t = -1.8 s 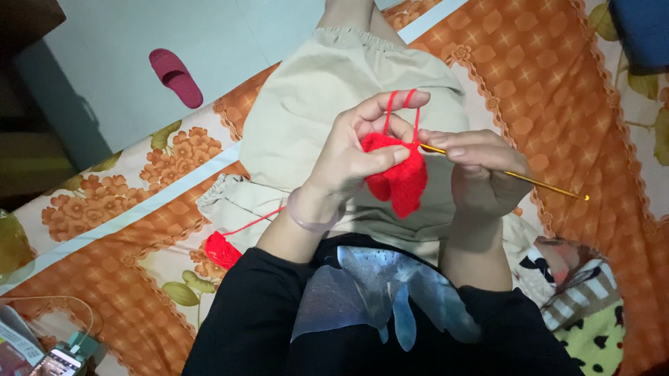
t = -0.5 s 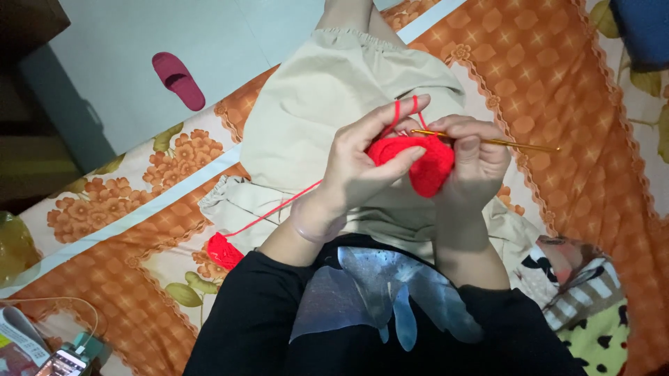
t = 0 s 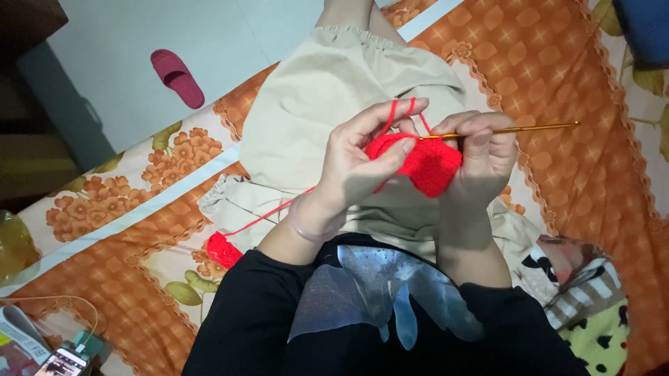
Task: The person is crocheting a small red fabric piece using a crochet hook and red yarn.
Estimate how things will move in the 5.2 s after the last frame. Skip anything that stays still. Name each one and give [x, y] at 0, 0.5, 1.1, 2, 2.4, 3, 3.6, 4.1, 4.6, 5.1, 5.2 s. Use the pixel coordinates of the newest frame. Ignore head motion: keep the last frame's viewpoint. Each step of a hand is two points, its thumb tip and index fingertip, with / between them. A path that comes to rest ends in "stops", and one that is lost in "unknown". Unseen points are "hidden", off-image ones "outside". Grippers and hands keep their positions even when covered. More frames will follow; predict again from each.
gold crochet hook: [498, 131] [498, 132] [507, 130] [481, 184] [462, 171] [488, 176] [469, 153] [465, 141] [473, 138] [497, 135] [492, 137]
red crocheted fabric piece: [417, 163] [418, 167] [420, 167] [412, 156] [421, 156] [407, 155] [406, 157] [413, 168] [416, 169] [430, 174] [430, 176]
left hand: [415, 140]/[417, 99] [424, 147]/[427, 92] [415, 145]/[420, 99] [415, 134]/[410, 89] [421, 133]/[404, 90] [401, 133]/[398, 99] [411, 134]/[412, 112] [417, 147]/[420, 116] [420, 144]/[424, 114] [388, 172]/[395, 167] [382, 179]/[396, 175]
right hand: [491, 125]/[465, 133] [489, 133]/[465, 135] [496, 130]/[474, 134] [441, 159]/[429, 146] [444, 160]/[440, 140] [463, 169]/[441, 154] [436, 145]/[435, 140] [441, 141]/[425, 137] [440, 137]/[434, 133] [460, 142]/[453, 142] [456, 145]/[449, 145]

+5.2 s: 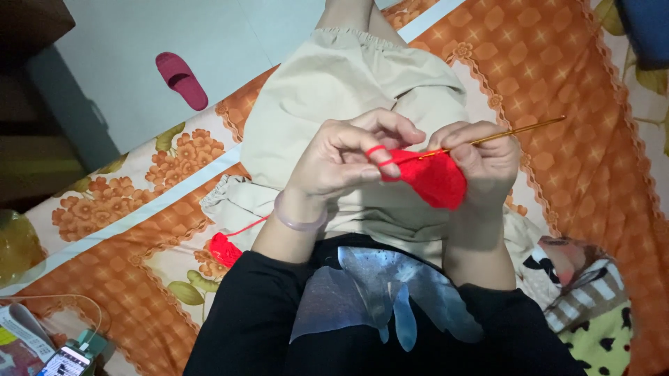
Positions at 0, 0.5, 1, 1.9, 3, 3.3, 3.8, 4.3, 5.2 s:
gold crochet hook: [491, 137] [498, 138] [474, 149] [475, 135] [489, 154] [498, 159] [498, 155] [489, 136] [493, 121]
red crocheted fabric piece: [429, 175] [431, 173] [420, 162] [425, 151] [414, 161] [408, 167] [399, 178] [408, 164] [436, 164]
left hand: [380, 179]/[395, 175] [393, 172]/[407, 155] [428, 145]/[423, 98] [421, 132]/[406, 93] [418, 144]/[413, 102] [413, 148]/[414, 102] [402, 158]/[421, 120] [416, 159]/[426, 128] [388, 128]/[397, 112]
right hand: [455, 144]/[448, 145] [455, 144]/[449, 144] [440, 139]/[440, 137] [466, 126]/[465, 112] [446, 144]/[442, 139] [459, 150]/[449, 146] [466, 154]/[454, 153] [469, 137]/[457, 143] [477, 125]/[468, 132]

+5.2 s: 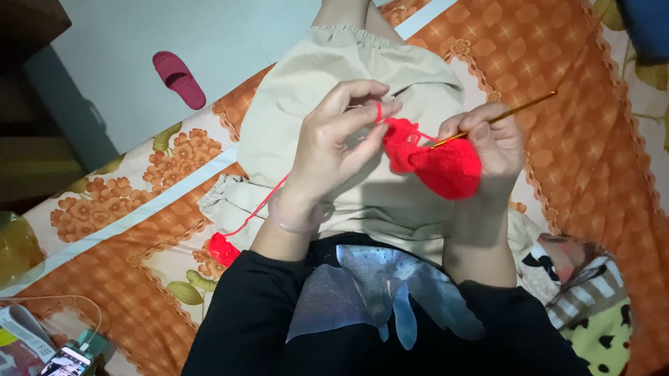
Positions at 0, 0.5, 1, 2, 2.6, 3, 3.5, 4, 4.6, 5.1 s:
gold crochet hook: [493, 119] [499, 120] [498, 122] [525, 118] [435, 24] outside outside outside outside outside
red crocheted fabric piece: [436, 163] [442, 166] [441, 167] [453, 171] [379, 95] [357, 77] [358, 68] [320, 51] [315, 54] [304, 41]
left hand: [388, 126]/[396, 110] [350, 147]/[360, 145] [366, 163]/[396, 114] [303, 208]/[404, 63] [320, 41]/outside [295, 41]/outside [267, 33]/outside [300, 13]/outside [300, 20]/outside [296, 18]/outside
right hand: [478, 123]/[468, 130] [486, 125]/[477, 129] [486, 127]/[474, 131] [504, 137]/[503, 141] [415, 37]/[406, 50] [383, 12]/[375, 32] outside/[380, 15] outside/[365, 0] outside outside/[349, 10]

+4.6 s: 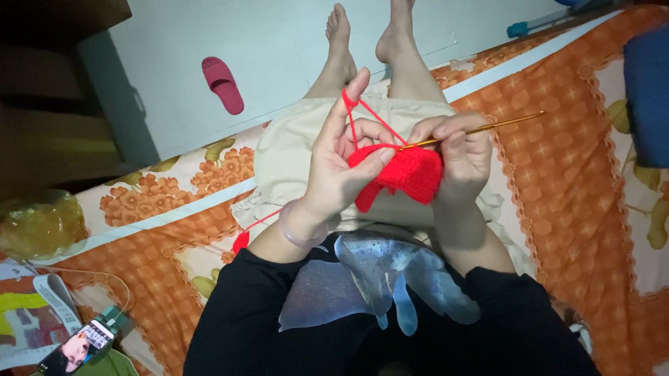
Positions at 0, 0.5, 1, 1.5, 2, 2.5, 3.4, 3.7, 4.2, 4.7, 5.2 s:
gold crochet hook: [471, 131] [487, 163] [453, 191] [480, 159] [484, 150] [468, 151] [441, 124] [460, 147] [489, 156] [493, 152] [482, 135]
red crocheted fabric piece: [399, 174] [398, 172] [398, 161] [406, 173] [406, 166] [404, 165] [407, 156] [401, 167] [397, 179] [390, 199] [399, 175]
left hand: [395, 151]/[358, 77] [392, 150]/[357, 84] [400, 144]/[344, 83] [404, 144]/[378, 74] [394, 140]/[373, 80] [404, 145]/[382, 88] [409, 129]/[393, 100] [408, 143]/[376, 79] [403, 154]/[396, 89] [395, 170]/[425, 111] [409, 162]/[415, 103]
right hand: [461, 130]/[443, 134] [447, 158]/[432, 153] [418, 163]/[413, 154] [458, 154]/[448, 148] [464, 146]/[451, 147] [442, 145]/[435, 139] [438, 118]/[427, 104] [439, 141]/[428, 129] [457, 150]/[443, 147] [463, 153]/[447, 156] [463, 143]/[450, 146]

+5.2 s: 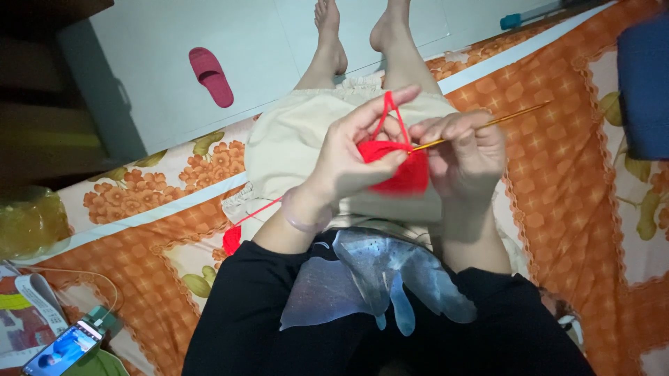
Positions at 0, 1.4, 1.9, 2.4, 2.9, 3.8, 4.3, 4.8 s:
gold crochet hook: [481, 125] [486, 120] [498, 146] [493, 130] [462, 123] [497, 124] [473, 162] [461, 162]
red crocheted fabric piece: [396, 168] [410, 162] [407, 159] [411, 159] [411, 160] [414, 160] [408, 147] [417, 156]
left hand: [407, 154]/[412, 92] [398, 138]/[394, 94] [395, 136]/[393, 91] [397, 136]/[395, 90] [405, 137]/[398, 93] [398, 135]/[400, 100] [404, 131]/[397, 91] [416, 135]/[396, 93]
right hand: [461, 134]/[448, 137] [468, 118]/[449, 130] [454, 134]/[437, 138] [465, 131]/[443, 133] [453, 120]/[435, 123] [462, 124]/[448, 132] [427, 137]/[419, 136] [435, 149]/[429, 131]

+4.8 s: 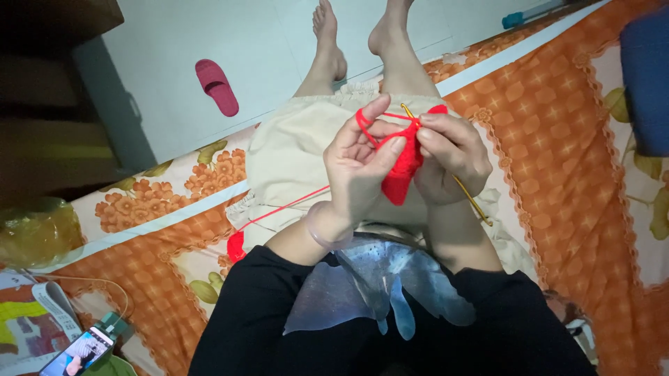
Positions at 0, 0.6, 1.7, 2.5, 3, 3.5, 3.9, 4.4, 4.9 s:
gold crochet hook: [446, 164] [475, 160] [460, 126] [451, 156] [450, 146] [450, 128] [463, 129] [461, 138] [455, 131]
red crocheted fabric piece: [403, 159] [395, 157] [404, 162] [396, 153] [405, 146] [403, 152] [408, 144] [409, 144] [404, 154]
left hand: [402, 138]/[381, 98] [386, 138]/[381, 109] [393, 137]/[391, 103] [396, 126]/[391, 97] [400, 126]/[407, 112] [400, 132]/[388, 97] [400, 145]/[400, 122] [404, 148]/[408, 123] [396, 139]/[384, 97]
right hand: [419, 152]/[414, 134] [450, 158]/[430, 150] [468, 123]/[448, 126] [415, 143]/[418, 140] [423, 122]/[424, 112] [436, 122]/[432, 112] [441, 119]/[439, 111] [438, 122]/[437, 114] [443, 129]/[440, 119]

